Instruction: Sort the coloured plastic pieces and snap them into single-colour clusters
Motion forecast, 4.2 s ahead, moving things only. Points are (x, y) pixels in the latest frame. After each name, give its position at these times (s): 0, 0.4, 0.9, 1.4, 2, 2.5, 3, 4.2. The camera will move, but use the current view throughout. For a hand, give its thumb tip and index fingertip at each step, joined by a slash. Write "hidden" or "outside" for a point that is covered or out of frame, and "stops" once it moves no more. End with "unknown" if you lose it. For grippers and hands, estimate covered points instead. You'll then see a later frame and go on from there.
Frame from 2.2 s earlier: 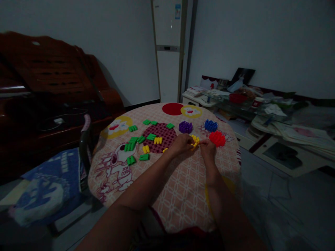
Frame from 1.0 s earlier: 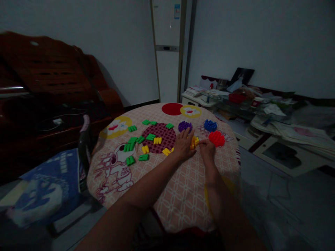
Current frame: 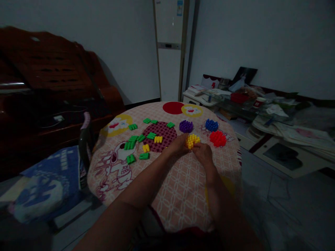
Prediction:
yellow plastic piece: (174, 150) (174, 150) (174, 150) (175, 153) (196, 139) (197, 139) hidden hidden
left hand: (190, 150)/(190, 138) (187, 151)/(190, 136) (170, 143)/(170, 142) (176, 153)/(178, 151) (195, 140)/(193, 138) (181, 135)/(184, 133) (180, 139)/(186, 136) (158, 144)/(160, 140)
right hand: (193, 148)/(191, 147) (195, 147)/(193, 146) (203, 144)/(200, 142) unknown

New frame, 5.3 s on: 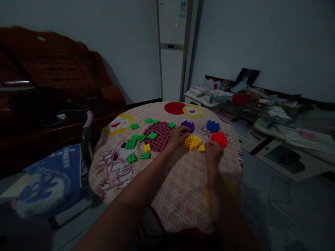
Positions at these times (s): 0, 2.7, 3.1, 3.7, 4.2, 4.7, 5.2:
yellow plastic piece: (147, 148) (181, 138) (186, 138) hidden hidden hidden hidden
yellow plastic piece: (169, 152) (169, 152) (169, 152) (169, 152) (171, 150) (178, 137) (185, 139)
left hand: (188, 134)/(191, 132) (181, 141)/(183, 134) (184, 138)/(189, 135) (177, 134)/(182, 129) (169, 154)/(171, 152) (179, 137)/(180, 136) (183, 134)/(185, 135)

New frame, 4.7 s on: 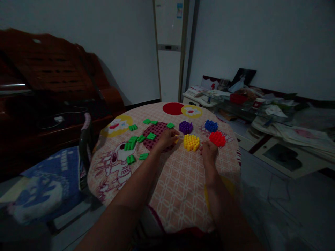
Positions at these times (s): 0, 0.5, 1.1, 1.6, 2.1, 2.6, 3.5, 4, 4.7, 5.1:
yellow plastic piece: (176, 137) (184, 139) hidden hidden hidden hidden hidden hidden hidden hidden
green plastic piece: (170, 125) (170, 125) (170, 125) (170, 125) (170, 125) (172, 129) (209, 155) (215, 157) (211, 155) (211, 155)
green plastic piece: (154, 123) (154, 123) (154, 123) (154, 123) (152, 122) (155, 128) (163, 146) (170, 146) (179, 145) (208, 160)
left hand: (178, 137)/(179, 136) (181, 134)/(183, 136) (175, 136)/(177, 131) (149, 129)/(144, 123) (157, 122)/(151, 120) (175, 130)/(172, 127) (204, 156)/(205, 155) (175, 144)/(175, 139) (182, 149)/(181, 143) (208, 163)/(207, 162)

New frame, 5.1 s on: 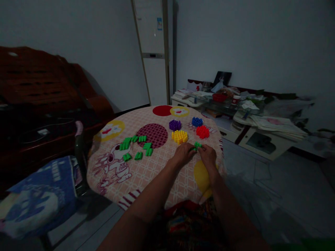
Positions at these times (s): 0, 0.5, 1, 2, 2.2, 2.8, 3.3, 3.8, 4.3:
green plastic piece: (142, 139) (142, 139) (142, 139) (142, 139) (145, 140) (149, 142) (153, 145) stops
green plastic piece: (135, 139) (135, 139) (135, 139) hidden hidden (162, 141) (189, 149) (190, 149) (192, 149)
left hand: (196, 152)/(195, 151) (196, 151)/(196, 146) (198, 153)/(197, 143) unknown

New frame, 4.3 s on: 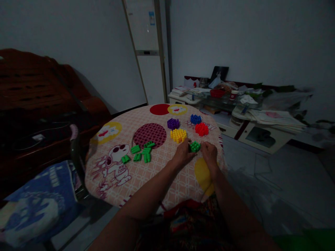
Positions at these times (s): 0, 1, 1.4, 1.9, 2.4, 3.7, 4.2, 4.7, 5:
green plastic piece: hidden hidden (146, 137) (186, 149) (189, 148) hidden hidden hidden hidden
green plastic piece: (136, 149) (136, 149) (136, 149) (136, 149) (136, 149) hidden (147, 139) (184, 145) (187, 143)
left hand: (196, 155)/(192, 143) (154, 140)/(151, 138) (150, 137)/(150, 137) (185, 151)/(187, 147) (186, 151)/(188, 148) (145, 139)/(143, 135) (152, 140)/(149, 137) (183, 149)/(187, 141) (185, 149)/(189, 140)

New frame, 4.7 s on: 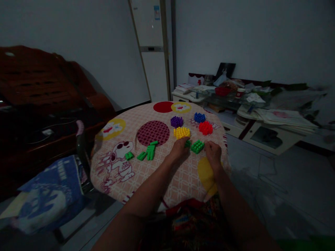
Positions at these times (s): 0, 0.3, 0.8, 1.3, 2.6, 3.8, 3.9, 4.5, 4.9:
green plastic piece: (151, 149) (151, 149) (151, 149) (151, 149) (201, 144) hidden hidden hidden hidden
green plastic piece: (154, 143) (154, 143) (154, 143) (154, 143) (154, 143) (154, 143) (154, 143) (154, 143) (162, 139)
left hand: (186, 148)/(191, 139) (188, 147)/(193, 138) (189, 148)/(196, 139) (175, 139)/(176, 132) (200, 149)/(199, 148) (198, 156)/(199, 136) (199, 156)/(199, 136) (185, 147)/(183, 138) (158, 138)/(157, 131)

